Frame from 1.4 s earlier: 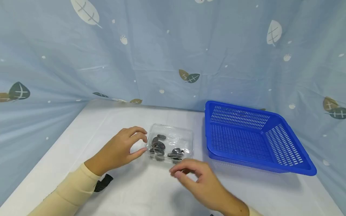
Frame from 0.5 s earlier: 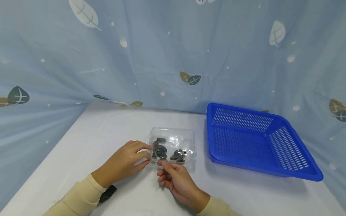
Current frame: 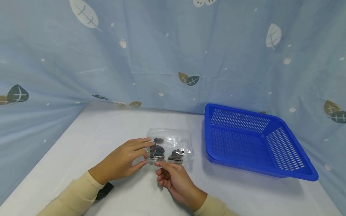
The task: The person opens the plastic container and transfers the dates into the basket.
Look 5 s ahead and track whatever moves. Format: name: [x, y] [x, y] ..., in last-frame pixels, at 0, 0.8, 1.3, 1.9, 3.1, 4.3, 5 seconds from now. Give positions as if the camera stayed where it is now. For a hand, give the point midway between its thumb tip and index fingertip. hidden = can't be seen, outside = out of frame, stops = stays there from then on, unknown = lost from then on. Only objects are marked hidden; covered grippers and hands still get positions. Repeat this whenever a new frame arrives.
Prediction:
left hand: [143, 164] [145, 159] [148, 156] [147, 156] [150, 157] [152, 114] [146, 131]
right hand: [155, 164] [155, 163] [155, 164] [155, 164] [173, 165] [169, 168] [166, 172]

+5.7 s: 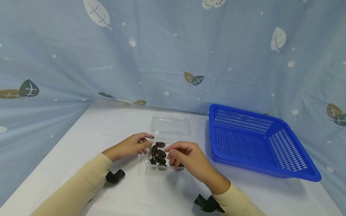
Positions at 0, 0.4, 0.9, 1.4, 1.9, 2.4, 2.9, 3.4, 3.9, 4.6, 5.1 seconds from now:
dark brown date: [162, 154] [162, 154] [162, 154] [162, 153] [163, 153] [184, 135] [222, 128] [224, 136] [224, 143] stops
right hand: [165, 153] [158, 145] [158, 155] [159, 157] [160, 155] [183, 136] [222, 128] [224, 137] [225, 146] [224, 134] [199, 133]

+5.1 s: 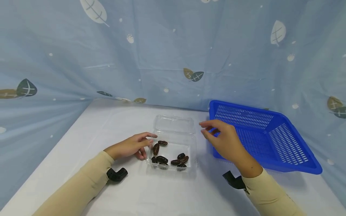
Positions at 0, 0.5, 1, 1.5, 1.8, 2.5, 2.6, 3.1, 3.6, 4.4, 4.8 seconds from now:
dark brown date: [162, 160] [162, 160] [162, 160] [161, 159] [161, 159] [162, 160] [162, 159] [163, 150] [189, 128] [229, 128] [230, 135]
right hand: [200, 129] [166, 143] [158, 155] [158, 159] [158, 160] [160, 161] [160, 160] [161, 152] [188, 130] [229, 128] [230, 136]

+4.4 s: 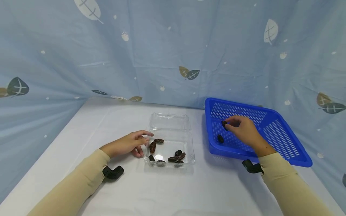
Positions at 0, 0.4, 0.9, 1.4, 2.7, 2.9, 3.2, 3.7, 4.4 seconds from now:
dark brown date: [225, 125] [226, 132] [226, 138] stops
right hand: [225, 126] [226, 133] [227, 139] [227, 127] [157, 138] [153, 140] [153, 144] [150, 148] [150, 152]

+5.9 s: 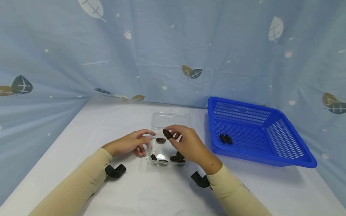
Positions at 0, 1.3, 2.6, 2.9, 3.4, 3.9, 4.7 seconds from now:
long reddish-brown date: [168, 135] [234, 125] [232, 137] stops
right hand: [166, 136] [234, 126] [233, 136] [230, 124] [198, 125] [167, 133] [158, 140]

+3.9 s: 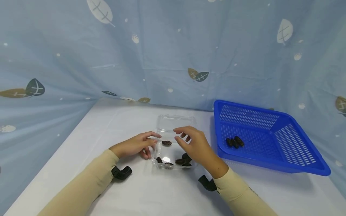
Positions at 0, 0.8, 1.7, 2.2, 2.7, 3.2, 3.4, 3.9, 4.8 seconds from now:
dark brown date: [167, 143] [166, 142] [168, 144] [168, 145] [168, 145] [169, 144] [169, 143] [168, 142] [215, 124]
right hand: [173, 136] [164, 142] [165, 146] [166, 148] [165, 149] [165, 148] [166, 147] [167, 145] [219, 129]

